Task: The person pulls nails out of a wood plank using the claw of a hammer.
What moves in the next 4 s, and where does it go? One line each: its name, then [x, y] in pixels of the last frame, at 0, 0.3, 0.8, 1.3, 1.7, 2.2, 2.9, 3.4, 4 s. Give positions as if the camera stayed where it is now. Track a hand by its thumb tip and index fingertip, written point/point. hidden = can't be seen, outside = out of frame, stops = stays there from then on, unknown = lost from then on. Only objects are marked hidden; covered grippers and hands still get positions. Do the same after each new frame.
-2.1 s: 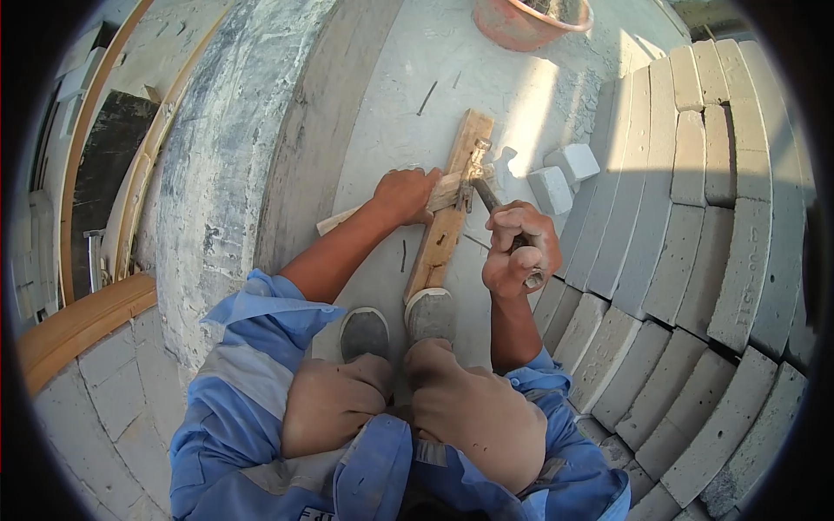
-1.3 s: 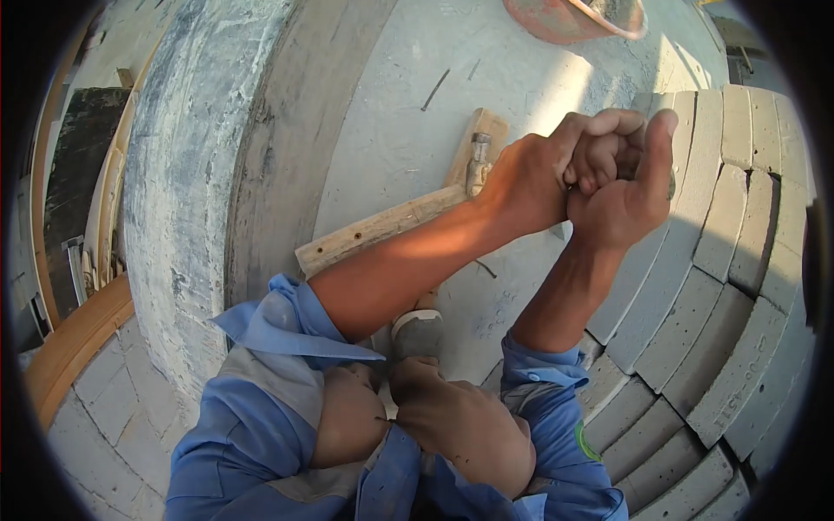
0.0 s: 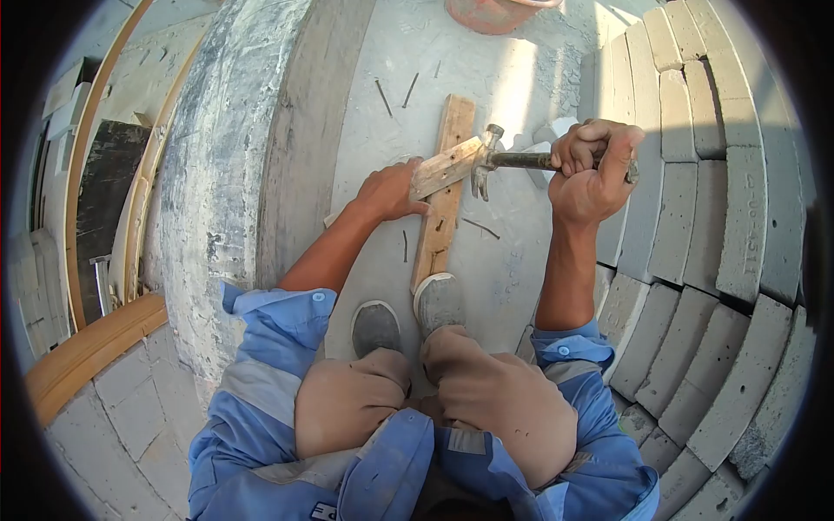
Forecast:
claw hammer: [521, 160] [489, 187] [438, 229] [436, 231] [436, 239] [434, 242] [444, 187] [527, 82] [521, 174]
short weathered wood plank: [414, 185] [410, 214] [399, 214] [397, 216] [399, 216] [397, 217] [380, 200] [380, 200] [404, 238]
left hand: [427, 214]/[418, 165] [420, 233]/[420, 195] [414, 232]/[412, 196] [416, 233]/[412, 198] [416, 235]/[413, 197] [414, 235]/[417, 191] [491, 239]/[472, 236] [546, 106]/[519, 113] [429, 254]/[413, 213]
right hand: [636, 134]/[583, 137] [563, 225]/[517, 191] [412, 333]/[421, 288] [391, 344]/[408, 305] [382, 345]/[404, 314] [386, 341]/[412, 312] [427, 325]/[433, 273] [570, 0]/[536, 32] [588, 107]/[550, 132]

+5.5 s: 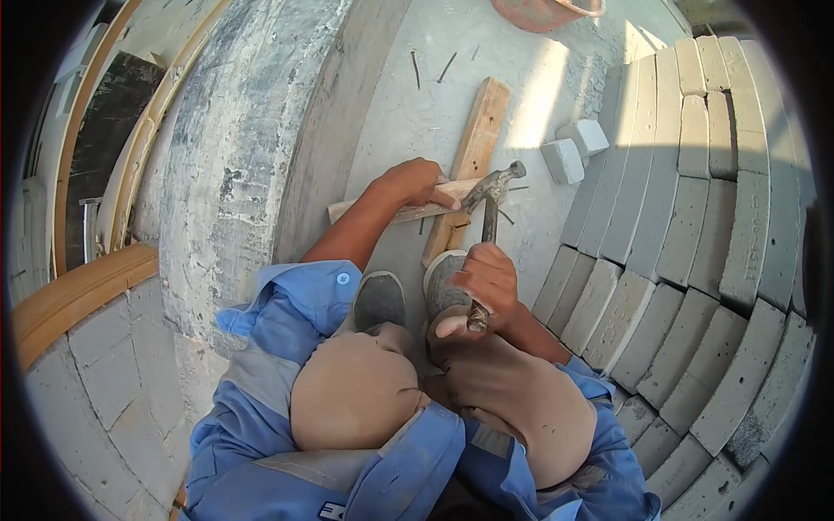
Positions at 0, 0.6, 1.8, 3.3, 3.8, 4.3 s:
claw hammer: [490, 224] [471, 249] [574, 150] [541, 196] [464, 232] [471, 222]
short weathered wood plank: [417, 202] [417, 208] [438, 173] [428, 184] [407, 151] [402, 156]
left hand: [455, 212]/[442, 194] [454, 222]/[435, 201] [560, 180]/[542, 184] [463, 198]/[442, 173] [434, 149]/[417, 117] [469, 183]/[471, 165]
right hand: [434, 330]/[456, 284] [433, 367]/[454, 342] [594, 101]/[552, 120] [597, 212]/[566, 201] [406, 326]/[430, 307] [438, 324]/[465, 301]

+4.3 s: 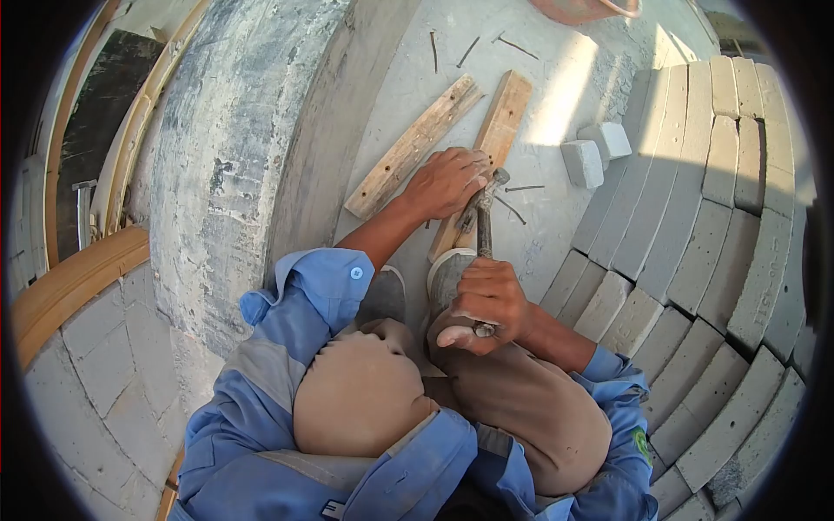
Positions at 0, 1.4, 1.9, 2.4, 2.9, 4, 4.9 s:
claw hammer: [485, 232] [522, 195] [517, 160] [482, 227] [500, 257] [508, 198] [515, 164]
longer orange wood plank: [485, 159] [495, 149] [497, 133] [495, 155] [510, 150] stops
left hand: [484, 181]/[487, 162] [476, 194]/[468, 170] [469, 155]/[460, 147] [480, 170]/[464, 173] [525, 250]/[543, 223] [528, 211]/[517, 232] [530, 189]/[520, 196]
right hand: [441, 339]/[472, 317] [611, 192]/[578, 212] [574, 129]/[554, 156] [444, 315]/[468, 304] [468, 330]/[478, 315] [531, 222]/[518, 245] [526, 206]/[519, 220]

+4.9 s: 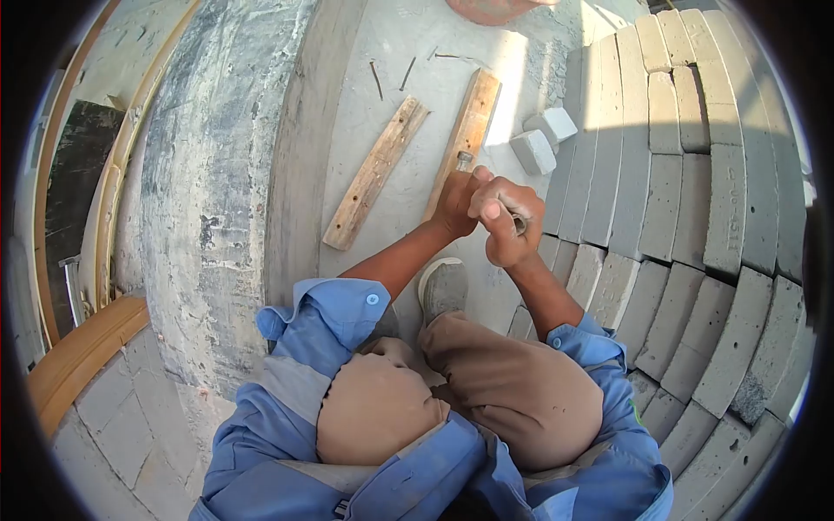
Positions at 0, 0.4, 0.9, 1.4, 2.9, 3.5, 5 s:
claw hammer: [468, 169] [466, 214] [465, 198] [478, 208] [468, 207] [519, 159] [517, 219]
left hand: [487, 188]/[480, 196] [490, 232]/[483, 247] [499, 209]/[490, 230] [495, 228]/[493, 222] [526, 247]/[495, 246] [494, 148]/[492, 117] [386, 172]/[365, 149]
right hand: [482, 203]/[480, 217] [477, 297]/[480, 289] [508, 219]/[500, 232] [517, 201]/[495, 221] [512, 332]/[499, 283] [591, 93]/[561, 117] [464, 270]/[488, 244]

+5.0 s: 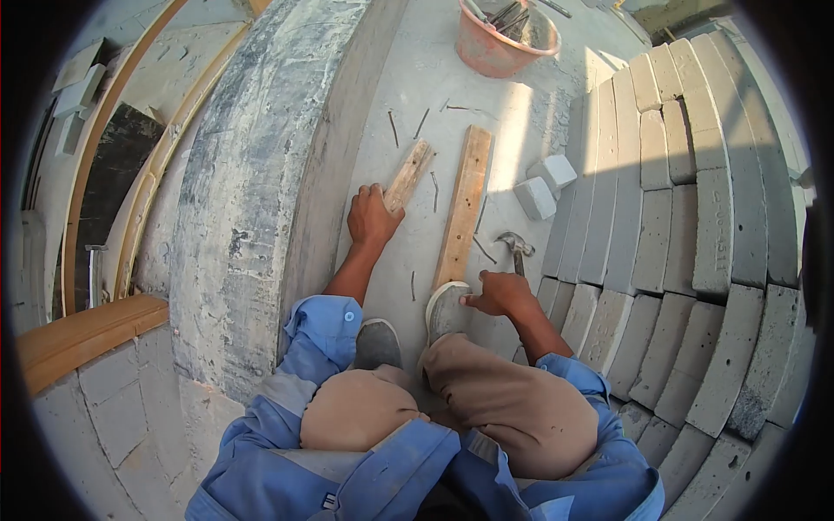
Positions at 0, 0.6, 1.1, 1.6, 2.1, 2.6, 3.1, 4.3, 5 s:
claw hammer: [519, 262] [521, 285] stops
short weathered wood plank: [394, 199] [397, 196] [439, 142] stops
longer orange wood plank: [464, 208] [468, 192] [464, 105] stops
left hand: [397, 212]/[380, 191] [406, 211]/[382, 185] [425, 182]/[394, 165] [490, 307]/[458, 278] [467, 503]/[436, 476] outside outside [366, 378]/[341, 390] [423, 146]/[403, 263]
right hand: [463, 305]/[487, 283] [451, 231]/[484, 193] [452, 188]/[469, 173] [514, 335]/[519, 333] [562, 497]/[549, 460] outside/[515, 516] [520, 511]/[525, 497] [511, 215]/[519, 221] [489, 112]/[505, 134]

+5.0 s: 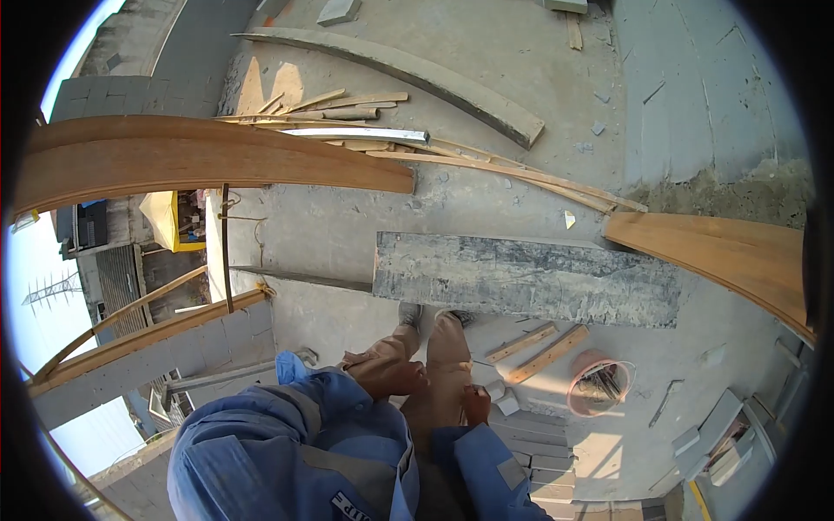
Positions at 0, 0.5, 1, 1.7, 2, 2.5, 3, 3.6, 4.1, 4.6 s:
left hand: [429, 383]/[422, 375] [419, 393]/[415, 384] [364, 381]/[365, 371] [383, 400]/[384, 384] [407, 423]/[408, 408] [393, 414]/[395, 403] [363, 358]/[363, 348] [344, 349]/[347, 337] [299, 405]/[308, 396] [322, 381]/[329, 365]
right hand: [468, 384]/[470, 387] [458, 386]/[462, 386] [416, 395]/[422, 396] [412, 424]/[414, 419] [421, 430]/[420, 425] [413, 418]/[409, 413] [364, 397]/[364, 390] [315, 376]/[318, 368] [286, 401]/[285, 394] [327, 430]/[326, 422]

